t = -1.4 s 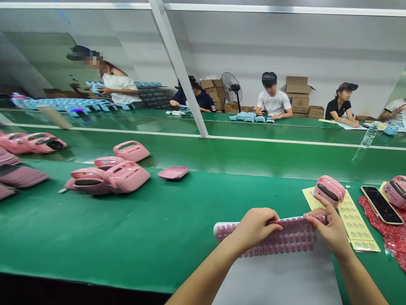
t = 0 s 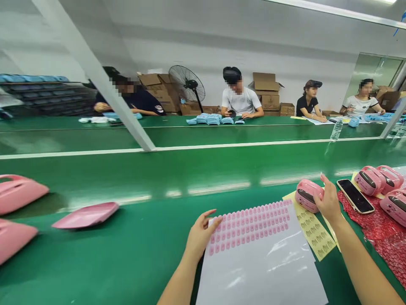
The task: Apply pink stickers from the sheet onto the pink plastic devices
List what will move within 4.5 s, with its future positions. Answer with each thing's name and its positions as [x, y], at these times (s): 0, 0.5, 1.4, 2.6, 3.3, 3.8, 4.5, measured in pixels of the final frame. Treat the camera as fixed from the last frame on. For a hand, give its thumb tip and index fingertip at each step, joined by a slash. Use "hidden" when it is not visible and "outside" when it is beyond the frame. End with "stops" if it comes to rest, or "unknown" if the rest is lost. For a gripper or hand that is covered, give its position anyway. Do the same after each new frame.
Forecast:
pink plastic device with handle: [309, 196] [294, 203] [236, 234] [243, 241] [246, 241] [281, 298] [279, 299]
left hand: [223, 215]/[217, 212] [237, 240]/[229, 217] [215, 236]/[229, 221] [230, 237]/[247, 221] [235, 235]/[250, 224] outside/[266, 246] [276, 304]/[271, 253]
right hand: [316, 191]/[319, 176] [304, 186]/[309, 175] [290, 204]/[284, 196] [258, 230]/[265, 221] [287, 210]/[293, 196] [284, 267]/[279, 233] [288, 265]/[279, 247]

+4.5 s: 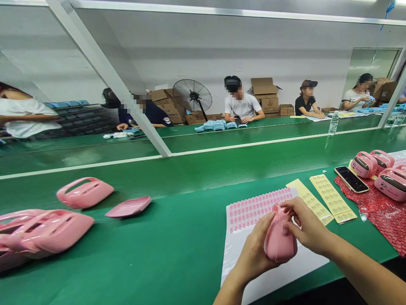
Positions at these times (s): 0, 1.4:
left hand: [282, 257]/[274, 214] [287, 264]/[274, 214]

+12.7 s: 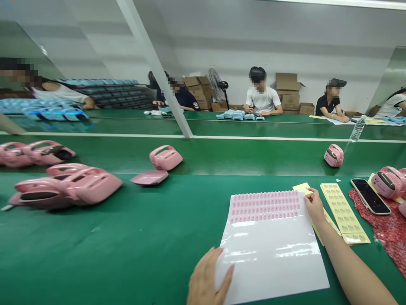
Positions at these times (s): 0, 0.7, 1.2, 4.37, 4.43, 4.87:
white sheet of pink stickers: [271, 241] [266, 223] [264, 219] [267, 231] [267, 229] [269, 226]
pink plastic device with handle: [166, 158] [166, 158] [166, 158] [166, 158] [166, 158] [181, 158]
left hand: [233, 264]/[230, 245] [286, 216]/[286, 223] [286, 220]/[286, 228] [191, 175]/[191, 178] [187, 167]/[185, 168] [184, 153]/[177, 150]
right hand: [306, 197]/[306, 189] [303, 197]/[305, 191] [303, 197]/[306, 192] [309, 204]/[311, 206] [308, 205]/[312, 204] [308, 209]/[311, 210]

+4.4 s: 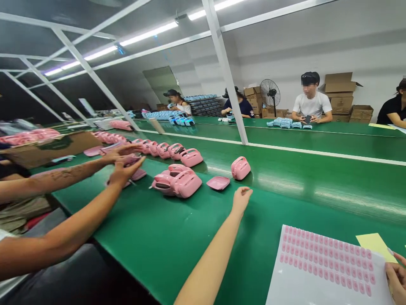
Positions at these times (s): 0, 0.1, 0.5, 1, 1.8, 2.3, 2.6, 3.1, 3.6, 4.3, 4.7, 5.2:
white sheet of pink stickers: [327, 284] [327, 281] [325, 271] [322, 298] stops
pink plastic device with handle: [240, 168] [240, 168] [244, 166] [286, 190] outside [337, 283] [328, 264] [329, 267] [329, 266] [332, 272] [346, 280] [366, 299]
left hand: [251, 185]/[250, 187] [248, 176]/[246, 176] [245, 161]/[241, 158] [277, 184]/[269, 175] [319, 293]/[318, 266] unknown

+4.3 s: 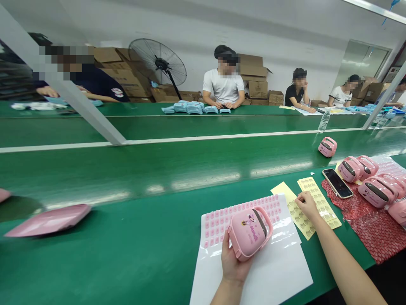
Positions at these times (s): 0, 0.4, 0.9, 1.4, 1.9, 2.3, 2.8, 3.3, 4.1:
pink plastic device with handle: [250, 232] [251, 230] [257, 232] [253, 231] [238, 252] [235, 248] [235, 237] [237, 238] [241, 239]
left hand: [232, 228]/[240, 216] [236, 219]/[242, 208] [246, 222]/[241, 210] [247, 222]/[238, 212] [227, 248]/[229, 232] [220, 245]/[228, 229] [221, 240]/[236, 216] [222, 240]/[238, 218] [228, 238]/[238, 223]
right hand: [296, 199]/[298, 202] [288, 200]/[289, 205] [262, 226]/[268, 230] [259, 228]/[263, 233] [277, 198]/[271, 188] [275, 201]/[273, 194] [250, 236]/[258, 218] [250, 238]/[259, 220] [265, 233]/[258, 214]

